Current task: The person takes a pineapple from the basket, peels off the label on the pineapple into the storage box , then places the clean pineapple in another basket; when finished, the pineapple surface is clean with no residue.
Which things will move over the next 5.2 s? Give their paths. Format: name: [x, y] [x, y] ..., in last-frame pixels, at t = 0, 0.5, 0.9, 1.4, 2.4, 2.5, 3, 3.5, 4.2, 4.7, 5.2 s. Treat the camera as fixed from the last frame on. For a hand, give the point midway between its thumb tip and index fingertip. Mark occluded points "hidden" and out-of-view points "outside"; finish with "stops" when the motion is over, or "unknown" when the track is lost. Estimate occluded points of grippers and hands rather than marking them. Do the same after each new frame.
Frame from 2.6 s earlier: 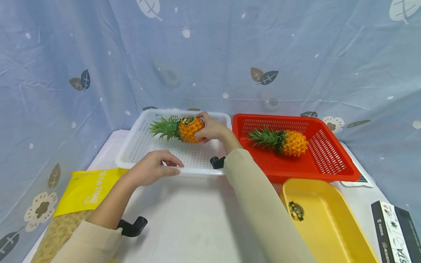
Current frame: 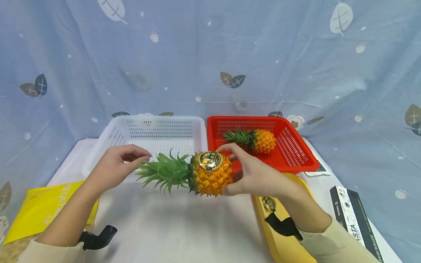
pineapple with green crown: [202, 173] [203, 196] [204, 208] [205, 213] [201, 217] [202, 218] [203, 222] [203, 222] stops
round black and yellow label: [210, 161] [210, 184] [209, 197] [210, 203] [202, 207] [203, 209] [203, 213] [204, 212] [205, 209] [234, 203] [270, 205]
left hand: [148, 160] [162, 172] [185, 193] [196, 212] [193, 216] stops
right hand: [220, 172] [221, 195] [219, 207] [220, 212] [214, 217] [213, 215] [207, 206] [209, 205] [210, 202] [238, 194] [273, 197]

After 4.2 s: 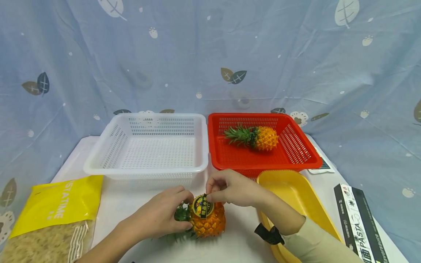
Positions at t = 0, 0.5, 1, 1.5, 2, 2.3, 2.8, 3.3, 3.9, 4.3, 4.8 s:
round black and yellow label: [203, 206] [232, 201] [270, 203] [290, 204] [288, 200] stops
right hand: [209, 199] [237, 192] [274, 195] [293, 198] [292, 198] [294, 201] [293, 196] [288, 195] [285, 192] [274, 187] [247, 189]

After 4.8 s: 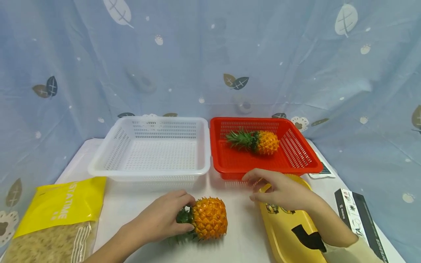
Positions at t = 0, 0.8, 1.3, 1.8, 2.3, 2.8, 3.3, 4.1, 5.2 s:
pineapple with green crown: [205, 219] [205, 219] [204, 219] [204, 220] [203, 219] [207, 215] [220, 205] [246, 184] [266, 145]
left hand: [195, 219] [195, 220] [195, 220] [195, 219] [194, 219] [198, 213] [187, 192] [162, 175] [158, 176]
right hand: [248, 192] [219, 204] [211, 214] [210, 220] [209, 218] [215, 213] [231, 203] [261, 179] [279, 141]

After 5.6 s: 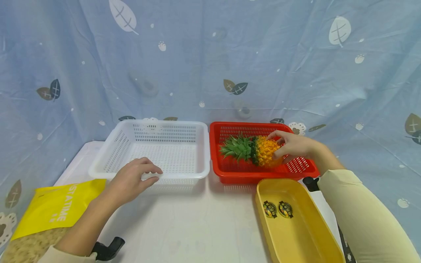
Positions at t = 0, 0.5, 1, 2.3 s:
pineapple with green crown: [259, 151] [259, 162] [259, 162] [262, 162]
right hand: [271, 149] [270, 159] [270, 162] [275, 160]

